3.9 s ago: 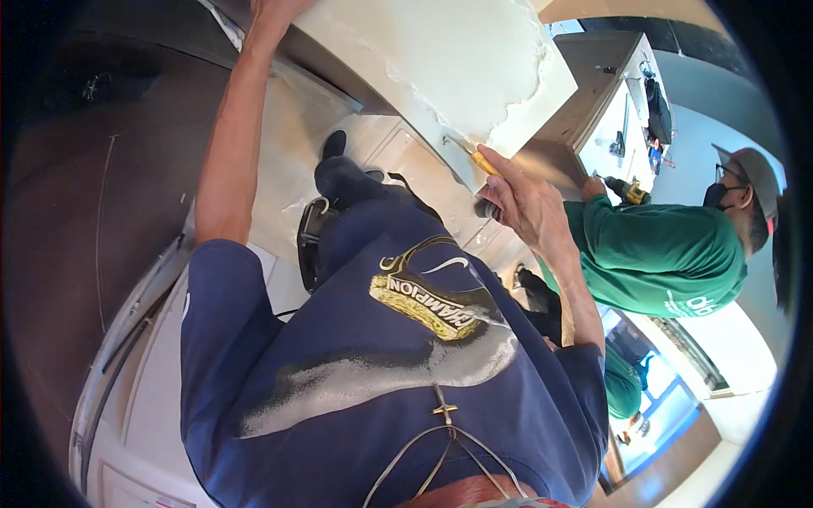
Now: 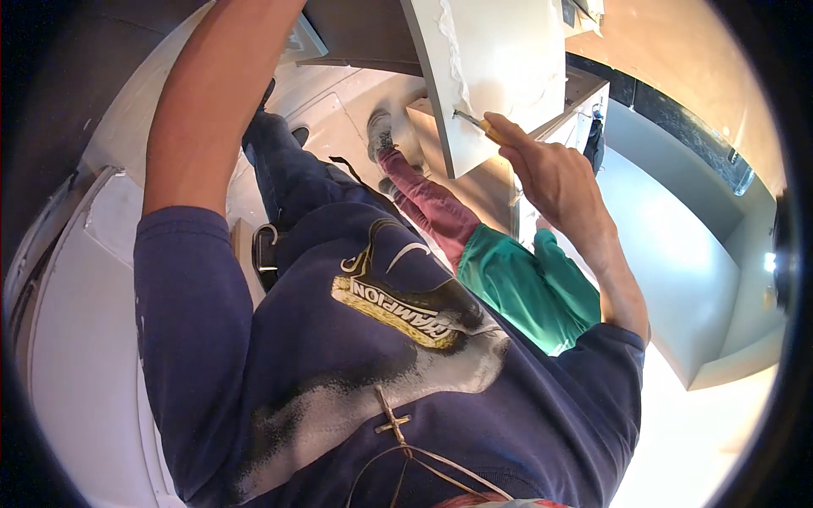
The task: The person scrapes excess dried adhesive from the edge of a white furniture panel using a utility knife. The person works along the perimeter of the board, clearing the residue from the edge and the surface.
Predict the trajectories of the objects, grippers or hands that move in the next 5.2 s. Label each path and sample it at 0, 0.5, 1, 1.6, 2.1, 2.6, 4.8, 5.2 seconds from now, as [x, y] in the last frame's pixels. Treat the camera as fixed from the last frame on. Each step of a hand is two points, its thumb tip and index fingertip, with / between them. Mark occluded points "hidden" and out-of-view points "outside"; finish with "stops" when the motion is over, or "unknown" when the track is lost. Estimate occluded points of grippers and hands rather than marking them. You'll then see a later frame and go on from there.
yellow utility knife: [495, 133] [492, 132] [490, 136] [487, 154] [482, 179] [473, 208] [457, 230] [454, 232]
right hand: [510, 153]/[499, 120] [503, 149]/[494, 118] [500, 154]/[492, 121] [498, 177]/[494, 148] [492, 192]/[483, 160] [482, 231]/[481, 194] [471, 238]/[453, 224] [456, 238]/[439, 231]

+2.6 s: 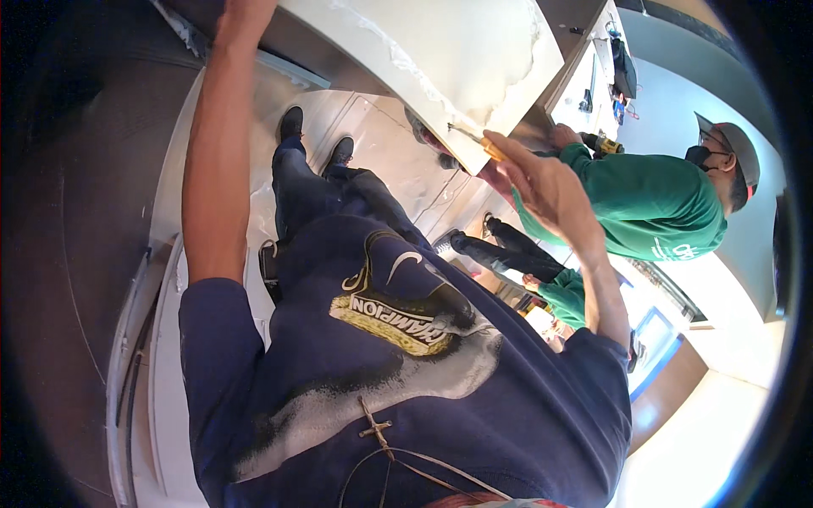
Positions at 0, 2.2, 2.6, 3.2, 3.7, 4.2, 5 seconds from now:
yellow utility knife: [490, 149] [484, 172] [481, 175] [487, 158] [508, 78] [481, 59] [504, 62]
left hand: outside outside [367, 67]/[349, 60] [381, 45]/[364, 39] [402, 18]/[380, 25] [451, 76]/[417, 65] [479, 93]/[456, 83]
right hand: [504, 166]/[493, 135] [494, 174]/[482, 170] [480, 178]/[470, 179] [487, 157]/[473, 158] [492, 97]/[502, 79] [477, 74]/[482, 70] [525, 65]/[491, 52]

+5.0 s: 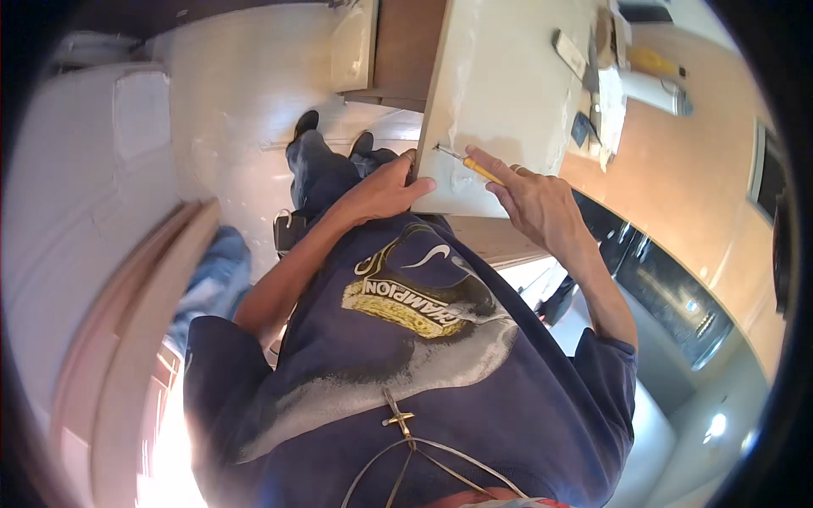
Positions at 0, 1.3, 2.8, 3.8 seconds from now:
yellow utility knife: [478, 168] [474, 149] [468, 147] [471, 155]
right hand: [494, 189]/[475, 149] [491, 160]/[457, 132] [494, 159]/[457, 135] [517, 179]/[467, 143]

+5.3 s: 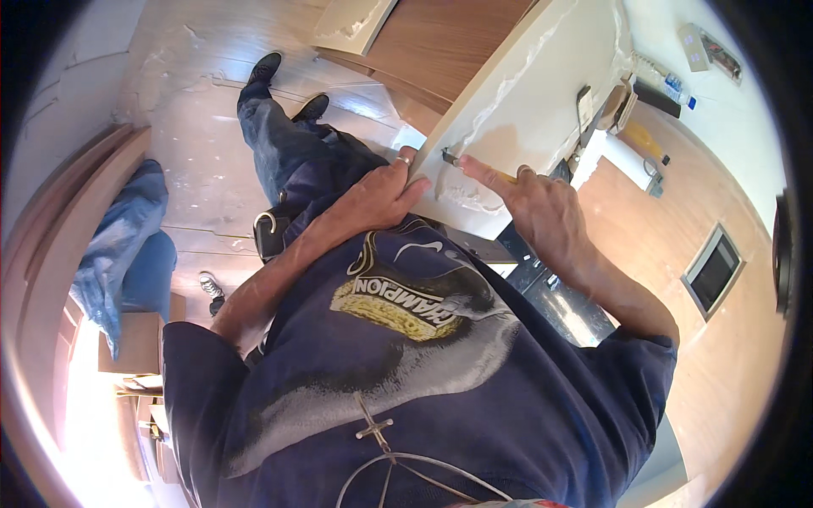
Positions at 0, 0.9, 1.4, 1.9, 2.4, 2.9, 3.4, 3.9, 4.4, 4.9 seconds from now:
yellow utility knife: [483, 170] [499, 162] [489, 160] [480, 163] [483, 167] [530, 189] [493, 204] [520, 178] [495, 247] [414, 342]
left hand: [424, 181]/[406, 155] [433, 165]/[415, 137] [434, 166]/[416, 138] [428, 167]/[408, 138] [432, 170]/[408, 142] [432, 185]/[410, 160] [442, 120]/[466, 98] [446, 135]/[462, 127] [426, 180]/[434, 175] [423, 262]/[428, 265]
right hand: [514, 194]/[471, 159] [507, 181]/[497, 141] [501, 182]/[496, 144] [482, 183]/[484, 141] [492, 190]/[490, 148] [533, 212]/[535, 176] [482, 220]/[495, 192] [506, 190]/[531, 175] [482, 249]/[504, 245] [410, 338]/[418, 340]

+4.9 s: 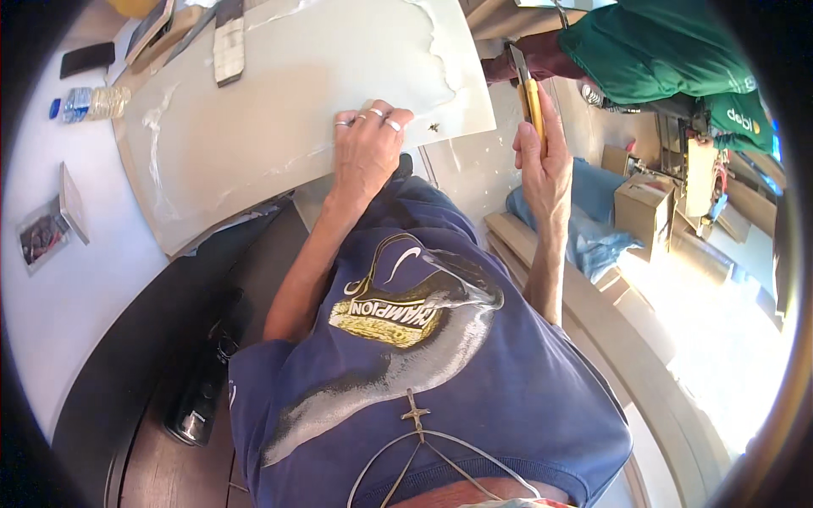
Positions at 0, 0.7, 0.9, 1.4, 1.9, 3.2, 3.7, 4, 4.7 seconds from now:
yellow utility knife: [532, 105] [473, 130] [460, 153] [417, 207] [429, 212] [449, 201] [443, 194] [442, 197] [439, 190]
left hand: [406, 131]/[404, 125] [364, 149]/[372, 133] [370, 124]/[379, 110] [384, 90]/[396, 80] [332, 6]/outside [314, 11]/outside stops
right hand: [521, 124]/[531, 88] [468, 149]/[478, 110] [456, 174]/[471, 135] [418, 220]/[430, 187] [433, 226]/[443, 197] [470, 238]/[438, 187] [464, 225]/[428, 180] [439, 237]/[431, 194] [464, 216]/[422, 176]

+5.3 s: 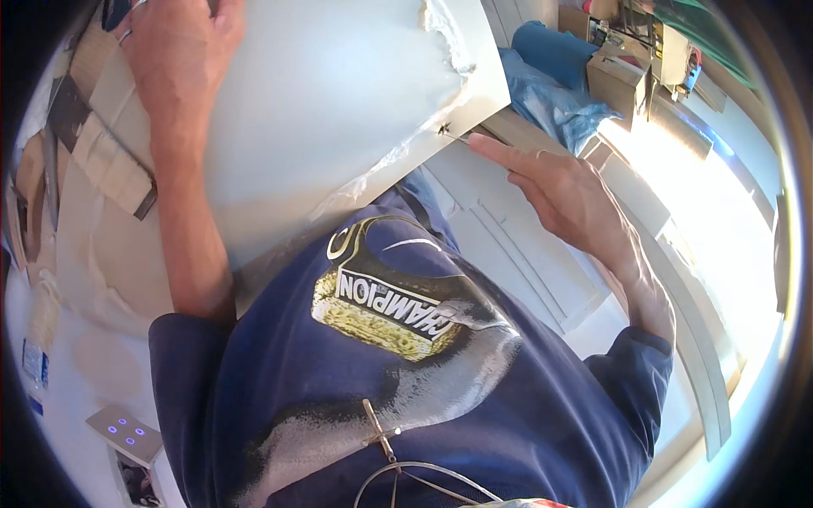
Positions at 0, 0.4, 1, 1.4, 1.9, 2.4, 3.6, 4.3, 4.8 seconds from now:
yellow utility knife: [489, 147] [482, 145] [470, 159] [463, 161] [472, 160] [466, 155] [461, 159] [454, 163] [487, 138]
left hand: outside outside outside outside outside outside [199, 0]/outside [199, 11]/outside [212, 3]/outside
right hand: [521, 178]/[478, 137] [526, 183]/[489, 137] [512, 196]/[466, 158] [510, 189]/[457, 154] [510, 184]/[449, 153] [482, 194]/[447, 158] [477, 199]/[443, 158] [497, 178]/[432, 164] [531, 177]/[489, 136]

